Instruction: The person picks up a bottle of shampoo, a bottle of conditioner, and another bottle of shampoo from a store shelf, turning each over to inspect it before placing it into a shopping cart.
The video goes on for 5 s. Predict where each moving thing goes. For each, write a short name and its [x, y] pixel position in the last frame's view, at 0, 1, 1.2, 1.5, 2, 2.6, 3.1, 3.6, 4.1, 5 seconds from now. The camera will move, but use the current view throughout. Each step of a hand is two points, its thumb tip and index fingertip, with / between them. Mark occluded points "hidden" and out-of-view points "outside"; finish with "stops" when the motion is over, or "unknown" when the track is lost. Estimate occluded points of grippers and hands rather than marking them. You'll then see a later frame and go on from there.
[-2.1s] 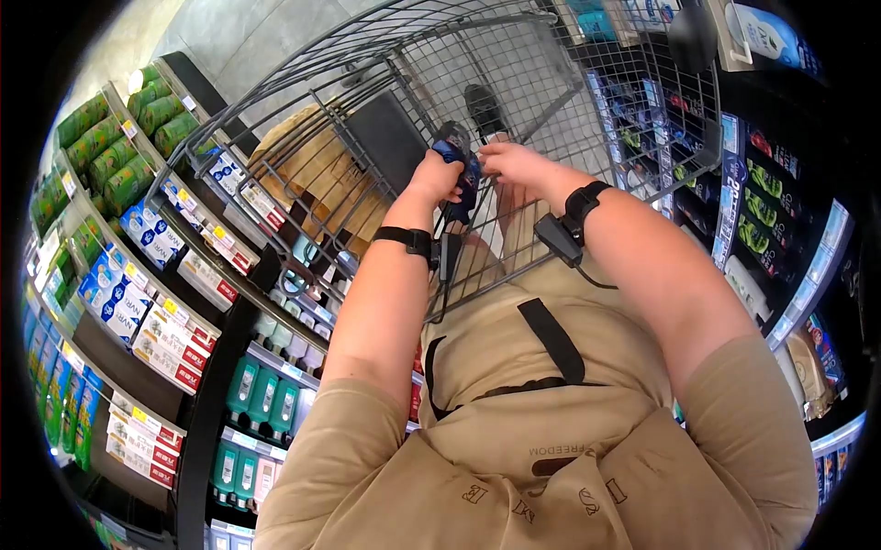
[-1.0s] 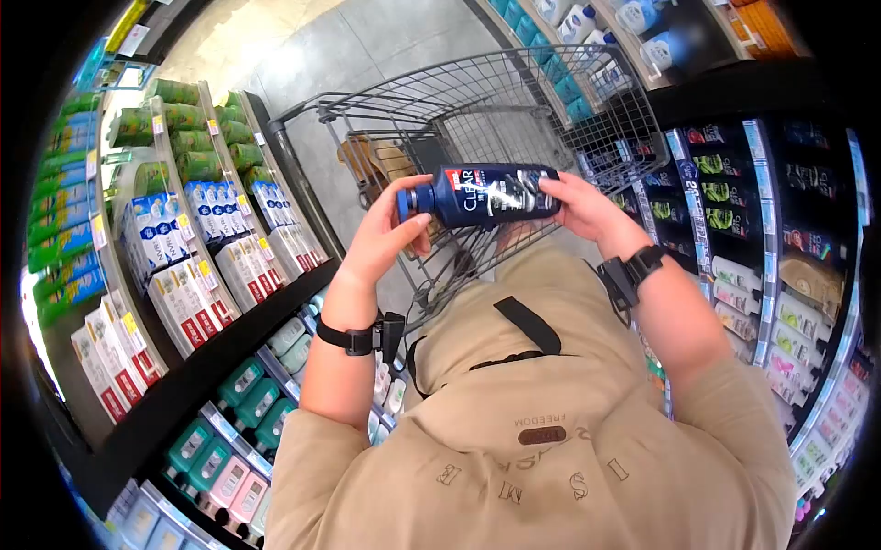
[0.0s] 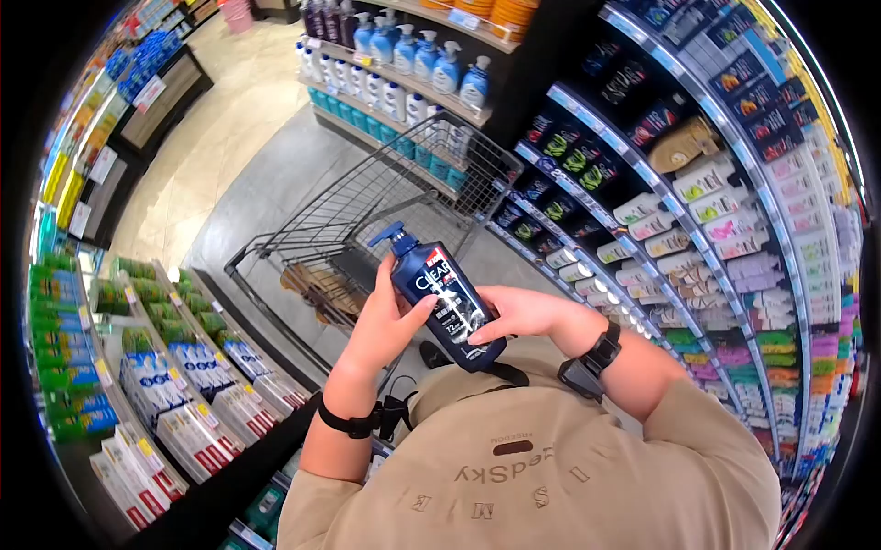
navy CLEAR pump bottle with black and silver label: [443, 302] [631, 222] [648, 212] [660, 208] [672, 203] [664, 168] [626, 112] [627, 93] [621, 91] [615, 94]
left hand: [432, 297]/[398, 253] [618, 243]/[596, 210] [640, 228]/[619, 203] [645, 207]/[631, 202] [668, 207]/[644, 196] [652, 161]/[636, 167] [626, 129]/[612, 107] [612, 109]/[621, 84] [613, 107]/[617, 87] [610, 106]/[603, 91]
right hand: [472, 342]/[446, 313] [637, 244]/[612, 237] [653, 227]/[627, 227] [663, 218]/[639, 222] [668, 220]/[650, 210] [664, 185]/[646, 178] [626, 136]/[616, 120] [625, 113]/[632, 93] [626, 117]/[642, 99] [662, 173]/[653, 154]

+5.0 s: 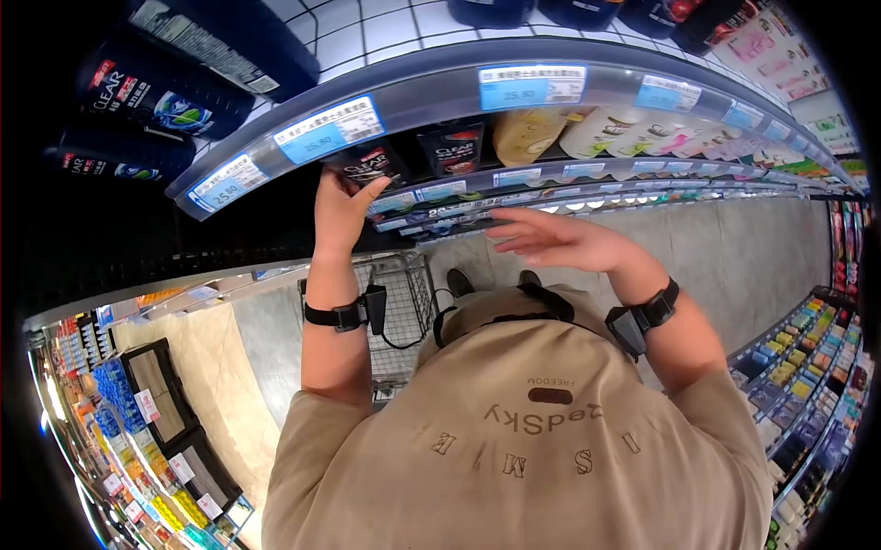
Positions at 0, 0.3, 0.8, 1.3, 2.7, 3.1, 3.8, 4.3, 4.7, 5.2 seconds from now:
left hand: [386, 178]/[359, 156] [376, 199]/[343, 180] [416, 300]/[407, 283] [431, 388]/[442, 390] [415, 522]/[413, 521] [412, 522]/[410, 521] [383, 491]/[382, 490] [407, 424]/[408, 420] [435, 394]/[431, 398] [430, 395]/[432, 398]
right hand: [528, 259]/[496, 209] [605, 252]/[577, 216] [629, 254]/[617, 247] [603, 288]/[600, 292] [463, 497]/[458, 493] [443, 499]/[444, 496] [373, 483]/[374, 479] [401, 401]/[407, 402] [432, 393]/[435, 386] [425, 392]/[432, 382]

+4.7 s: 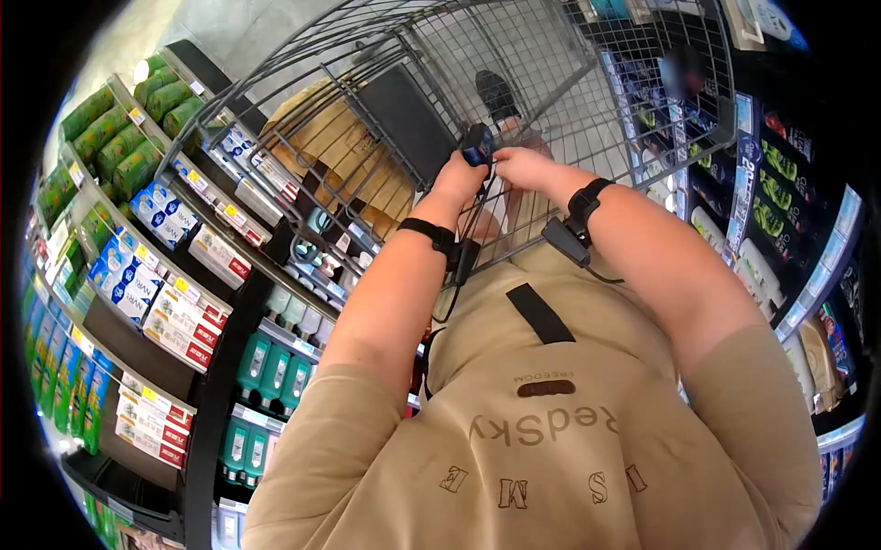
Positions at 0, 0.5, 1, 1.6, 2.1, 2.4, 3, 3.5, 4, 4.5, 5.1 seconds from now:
navy CLEAR pump bottle with bright blue label: [476, 148] [478, 145] [482, 162] [431, 258] [419, 419] [465, 468] [574, 433] [676, 416] [755, 417] [770, 404] [844, 371]
left hand: [483, 164]/[455, 150] [482, 158]/[460, 155] [457, 194]/[447, 155] [363, 315]/[354, 267] [337, 455]/[310, 430] [405, 503]/[378, 492] [561, 466]/[568, 427] [670, 444]/[686, 410] [747, 434]/[778, 410] [760, 413]/[787, 407] unknown
right hand: [495, 166]/[493, 157] [492, 153]/[495, 148] [514, 113]/[506, 129] [477, 188]/[463, 204] [453, 436]/[429, 383] [483, 486]/[462, 433] [580, 463]/[580, 417] [659, 436]/[680, 402] [738, 439]/[764, 409] [759, 416]/[779, 394] [821, 387]/[855, 356]

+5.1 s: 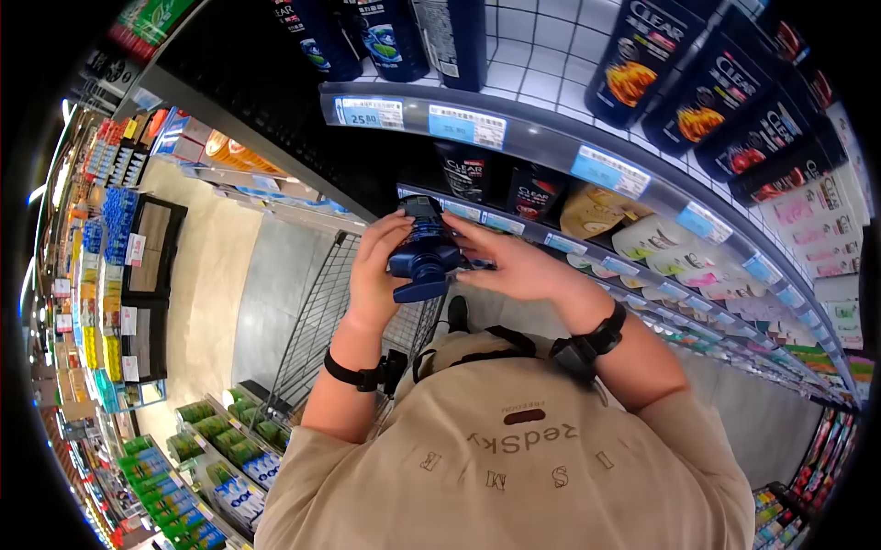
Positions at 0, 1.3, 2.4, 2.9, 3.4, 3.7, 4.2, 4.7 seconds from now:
navy CLEAR pump bottle with bright blue label: [425, 250] [394, 163] [408, 155] [402, 149] [402, 149] [402, 149] hidden hidden
left hand: [426, 259]/[412, 226] [430, 170]/[372, 128] [434, 156]/[396, 116] [445, 179]/[436, 138] [477, 164]/[451, 118] [464, 164]/[450, 121] [464, 156]/[454, 122] [473, 156]/[451, 133]
right hand: [462, 277]/[446, 211] [424, 227]/[431, 163] [535, 279]/[522, 248] [541, 288]/[531, 249] [478, 241]/[497, 179] [477, 233]/[497, 175] [482, 228]/[501, 169] [493, 243]/[499, 185]

